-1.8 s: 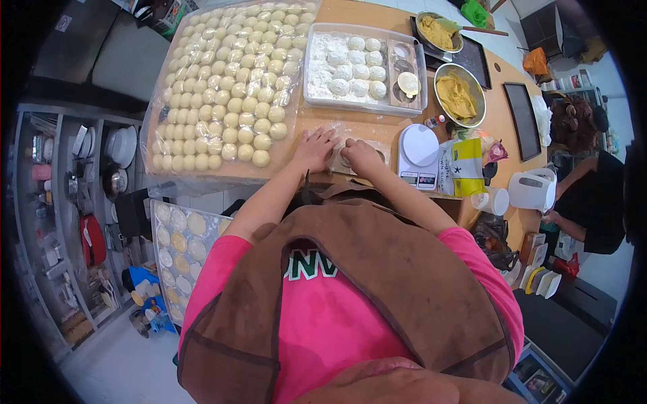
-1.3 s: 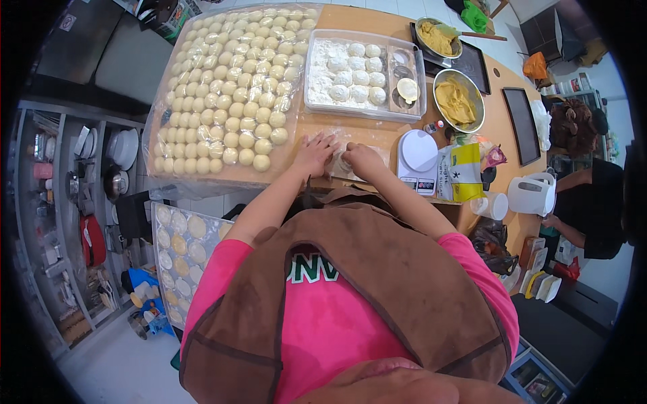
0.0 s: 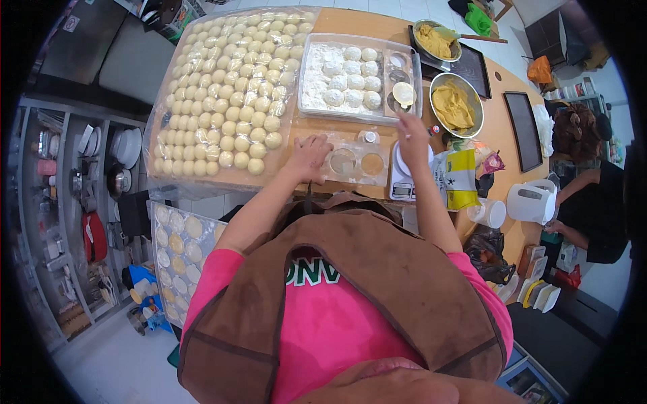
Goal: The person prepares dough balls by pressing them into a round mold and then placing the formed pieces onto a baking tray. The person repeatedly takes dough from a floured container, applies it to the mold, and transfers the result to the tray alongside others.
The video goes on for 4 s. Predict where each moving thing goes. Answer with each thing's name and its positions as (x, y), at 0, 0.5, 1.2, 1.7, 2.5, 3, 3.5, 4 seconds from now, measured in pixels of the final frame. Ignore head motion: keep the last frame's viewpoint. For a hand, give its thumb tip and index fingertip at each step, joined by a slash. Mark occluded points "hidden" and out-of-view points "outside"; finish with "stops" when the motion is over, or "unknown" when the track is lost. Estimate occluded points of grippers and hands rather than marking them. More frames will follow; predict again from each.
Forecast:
clear three-hole mold plate: (343, 162) (260, 143) (311, 169) (340, 167) (334, 169) stops
floured dough piece: (343, 164) (339, 164) (379, 159) (356, 155) (230, 229) (230, 228) (227, 230) hidden
left hand: (319, 181)/(329, 146) (266, 187)/(236, 159) (300, 196)/(289, 162) (324, 183)/(322, 154) (243, 298)/(233, 295) (244, 296)/(236, 292) (227, 278)/(215, 277) (229, 207)/(219, 200)
right hand: (396, 124)/(397, 113) (345, 157)/(342, 155) (381, 159)/(381, 147) (357, 151)/(350, 143) (228, 227)/(226, 222) (233, 224)/(227, 214) (266, 184)/(263, 176) (359, 94)/(358, 86)

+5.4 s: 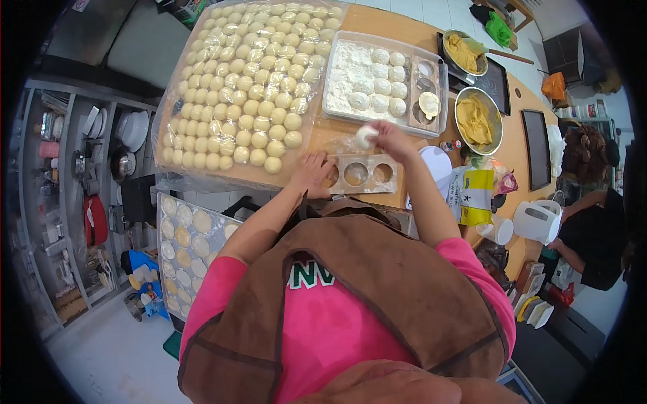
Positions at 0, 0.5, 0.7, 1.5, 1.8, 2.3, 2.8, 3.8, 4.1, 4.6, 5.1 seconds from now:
small round clear press stamp: (391, 147) (391, 147) (391, 144) (358, 169) (357, 170) (359, 169) (375, 159) (358, 171) (366, 159) (358, 169) (358, 170)
floured dough piece: (366, 136) (358, 171) stops
left hand: (327, 192)/(335, 155) (326, 183)/(343, 150) (328, 183)/(342, 148) (328, 183)/(348, 151) stops
right hand: (366, 136)/(364, 124) (356, 173)/(355, 160) (373, 157)/(373, 143) (363, 171)/(359, 165) (363, 170)/(359, 167) (363, 170)/(359, 167) (378, 160)/(374, 153) (363, 170)/(358, 166) (371, 162)/(367, 152) (364, 172)/(358, 166) (366, 171)/(361, 164)

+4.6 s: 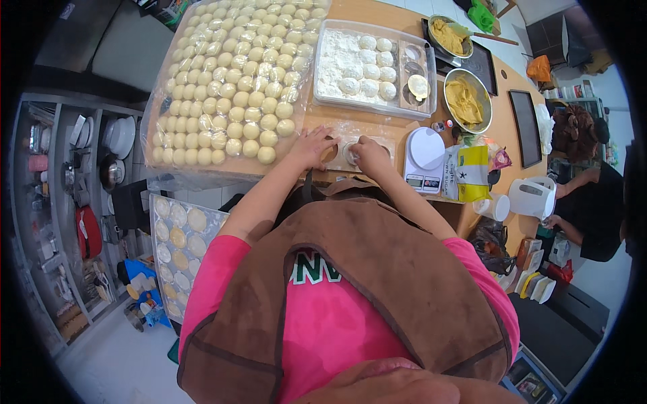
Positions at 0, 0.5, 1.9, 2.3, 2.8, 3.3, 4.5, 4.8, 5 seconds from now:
small round clear press stamp: (353, 153) (353, 153) (362, 143) (353, 153) (351, 154) (356, 151) (357, 151) (351, 153) (352, 153)

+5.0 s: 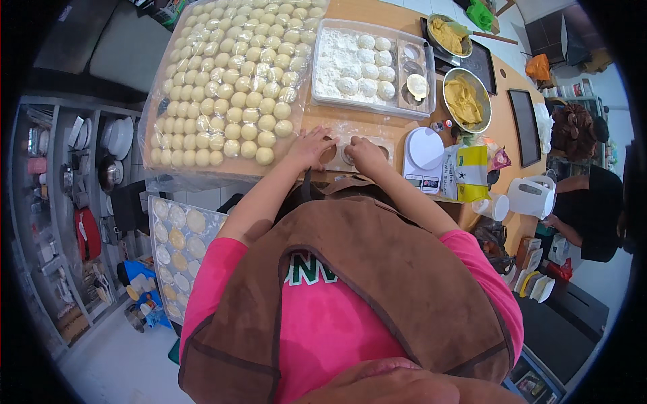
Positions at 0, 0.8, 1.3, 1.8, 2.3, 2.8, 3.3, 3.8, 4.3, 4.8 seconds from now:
clear three-hole mold plate: (352, 154) (352, 154) (351, 146) (214, 194) (195, 263) (208, 324) (227, 342) (221, 335) (195, 297) (300, 181)
small round clear press stamp: (350, 154) (365, 123) stops
floured dough piece: (350, 154) (350, 154) (350, 154) (349, 154) (353, 149) (205, 211) (197, 221) (195, 222) (184, 219) (184, 219)
left hand: (320, 168)/(338, 135) (321, 170)/(339, 135) (319, 171)/(328, 135) (248, 219)/(214, 213) (237, 271)/(209, 280) (242, 316)/(223, 329) (257, 332)/(241, 345) (254, 328)/(238, 340) (232, 302)/(203, 306) (290, 213)/(275, 188)
right hand: (355, 155)/(352, 154) (367, 126)/(365, 114) (420, 108)/(422, 100) (350, 145)/(345, 140) (354, 148)/(353, 140) (206, 199)/(203, 195) (196, 214)/(196, 209) (203, 216)/(191, 204) (198, 176)/(187, 152) (350, 68)/(345, 57)

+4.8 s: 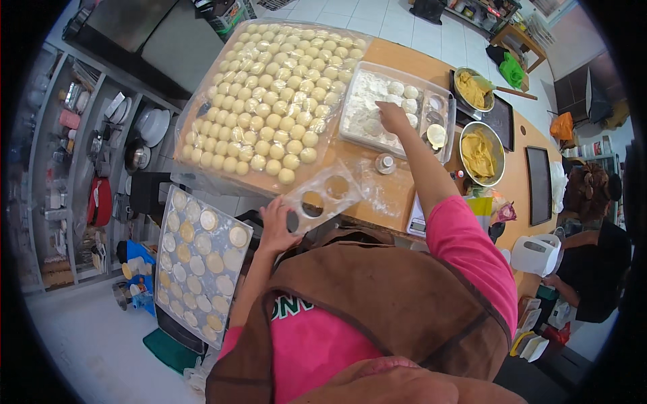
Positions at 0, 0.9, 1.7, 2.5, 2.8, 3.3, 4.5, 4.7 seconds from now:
clear three-hole mold plate: (314, 203) (361, 193) (367, 189) stops
small round clear press stamp: (385, 164) (385, 164) (385, 164) (364, 189) stops
floured dough piece: hidden (384, 113) (364, 191) stops
left hand: (299, 233)/(290, 206) (330, 210)/(342, 182) (337, 201)/(352, 172) (339, 199)/(359, 170) stops
right hand: (379, 111)/(377, 100) (386, 123)/(381, 110) (374, 182)/(374, 169) (370, 191)/(367, 184) stops

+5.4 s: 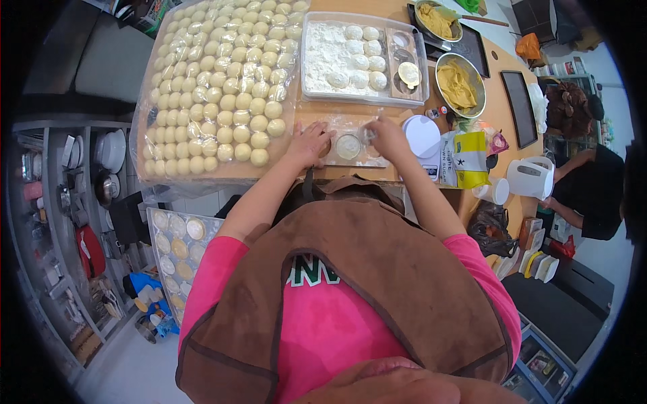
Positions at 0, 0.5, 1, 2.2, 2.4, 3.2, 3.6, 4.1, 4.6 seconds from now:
small round clear press stamp: (368, 134) (346, 148) (349, 145) (345, 149) (345, 148) (346, 150) (350, 144) (347, 149) (357, 128)
right hand: (371, 137)/(365, 127) (352, 149)/(346, 144) (358, 143)/(351, 136) (351, 149)/(346, 145) (353, 148)/(346, 143) (351, 149)/(345, 145) (357, 142)/(349, 136) (355, 148)/(346, 144) (363, 134)/(355, 126)

